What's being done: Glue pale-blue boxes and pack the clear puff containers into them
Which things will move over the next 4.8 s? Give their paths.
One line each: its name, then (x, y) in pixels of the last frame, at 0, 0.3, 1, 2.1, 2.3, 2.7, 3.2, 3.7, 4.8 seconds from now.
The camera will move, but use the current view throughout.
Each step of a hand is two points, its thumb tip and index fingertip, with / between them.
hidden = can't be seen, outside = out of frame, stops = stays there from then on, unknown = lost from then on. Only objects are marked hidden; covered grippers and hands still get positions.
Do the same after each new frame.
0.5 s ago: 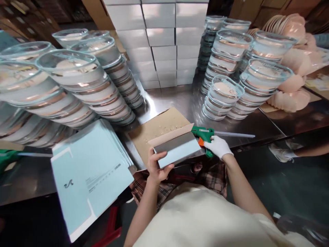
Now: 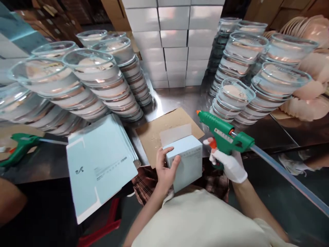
pale-blue box: (184, 160) (187, 164) (182, 162) (175, 159) (179, 142) (194, 97) (198, 99) (200, 102) (200, 102)
pale-blue box: (100, 166) (100, 166) (100, 166) (100, 166) (100, 166) (100, 166) (101, 162) (179, 174) (189, 164)
green hot glue gun: (225, 136) (195, 157) (207, 137) (201, 136) stops
left hand: (177, 156)/(172, 150) (182, 156)/(178, 150) (173, 157)/(169, 151) (150, 148)/(151, 146) (150, 150)/(140, 136) (147, 180)/(120, 164) (72, 162)/(66, 169) (172, 182)/(172, 176) (181, 188)/(174, 170)
right hand: (209, 149)/(208, 146) (192, 165)/(196, 165) (206, 135)/(206, 144) (202, 168)/(199, 139) (198, 142)/(197, 131) (199, 95)/(203, 97) (187, 103)/(190, 95) (192, 153)/(186, 149) (208, 177)/(198, 156)

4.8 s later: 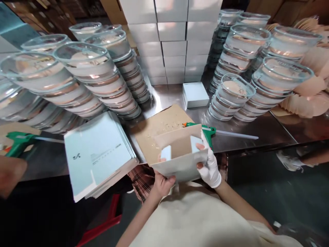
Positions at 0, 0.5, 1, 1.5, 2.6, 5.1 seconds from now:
pale-blue box: (181, 155) (176, 164) (177, 163) (184, 162) (181, 166) (181, 160)
green hot glue gun: (206, 132) (203, 134) (215, 122) hidden (201, 130) (201, 130)
bunch of clear puff containers: (235, 90) (235, 90) (235, 90) (235, 90) (235, 90) (213, 115)
left hand: (172, 176)/(167, 160) (170, 168)/(165, 161) (170, 157)/(167, 152) (179, 155)/(175, 150) (169, 162)/(160, 152) (150, 171)/(165, 142)
right hand: (195, 164)/(189, 146) (205, 140)/(208, 141) (209, 136)/(213, 140) unknown

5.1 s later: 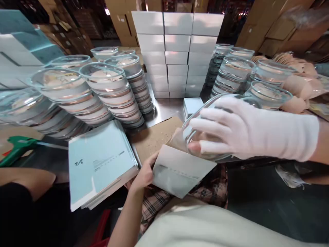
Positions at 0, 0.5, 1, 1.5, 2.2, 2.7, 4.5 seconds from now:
pale-blue box: (181, 168) (183, 154) (179, 155) (177, 156) (182, 167) (180, 168) (173, 160)
green hot glue gun: (200, 140) (200, 140) (200, 140) (203, 145) (218, 150) (201, 158) (200, 144)
bunch of clear puff containers: (211, 127) (182, 153) hidden hidden hidden hidden hidden
left hand: (153, 176)/(166, 150) (174, 170)/(163, 152) (170, 174)/(163, 160) (174, 180)/(169, 161) (176, 162)/(173, 156) (177, 164)/(174, 158) unknown
right hand: (211, 149)/(189, 151) (218, 156)/(215, 120) (192, 151)/(190, 144) (205, 150)/(211, 155) (205, 161)/(204, 159) (197, 166)/(201, 166) (188, 176)/(185, 179)

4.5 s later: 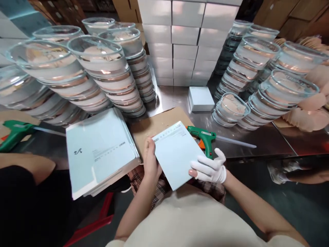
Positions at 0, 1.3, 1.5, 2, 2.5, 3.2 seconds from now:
pale-blue box: (201, 99) (208, 95) stops
pale-blue box: (177, 155) (188, 95) stops
brown cardboard mat: (160, 129) (160, 129) (160, 129) (169, 133) (173, 140) (173, 143)
right hand: (192, 172)/(189, 175) (203, 106)/(205, 102) (203, 106)/(206, 101) (202, 142)/(210, 142) (210, 153)/(212, 146) (192, 104)/(193, 95)

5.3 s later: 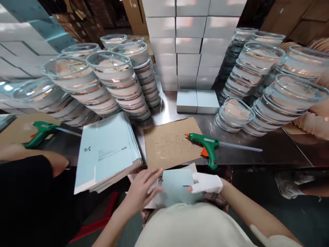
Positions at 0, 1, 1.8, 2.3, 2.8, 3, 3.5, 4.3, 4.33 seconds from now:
pale-blue box: (175, 187) (188, 171) (187, 173) (192, 174) (183, 171) (180, 172) (189, 173) (168, 168) (167, 166)
green hot glue gun: (207, 145) (207, 145) (213, 140) (216, 173) (224, 154) (205, 142) (201, 141) stops
left hand: (159, 185)/(162, 168) (180, 186)/(177, 171) (181, 171)/(175, 165) (192, 167)/(186, 160) (178, 168)/(171, 162) (172, 170)/(165, 164) (180, 174)/(173, 164) (150, 159)/(147, 156) (146, 159)/(142, 156)

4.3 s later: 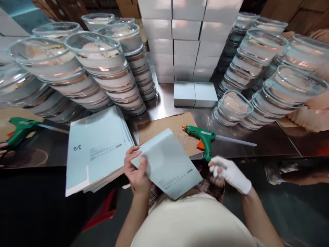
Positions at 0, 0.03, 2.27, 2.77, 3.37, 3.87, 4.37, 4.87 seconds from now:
pale-blue box: (167, 163) (166, 162) hidden (183, 149) (181, 154) (179, 143) (187, 164) (186, 163)
green hot glue gun: (203, 138) (203, 138) (203, 138) (203, 138) (203, 138) (209, 137) (226, 147) (214, 153)
bunch of clear puff containers: (235, 106) (235, 106) hidden (182, 148) hidden hidden hidden hidden
right hand: (209, 168)/(204, 161) (209, 174)/(202, 167) (218, 147)/(218, 119) (191, 155)/(193, 132) (199, 147)/(209, 133) (204, 146)/(206, 146) (213, 157)/(211, 153) (208, 161)/(210, 161)

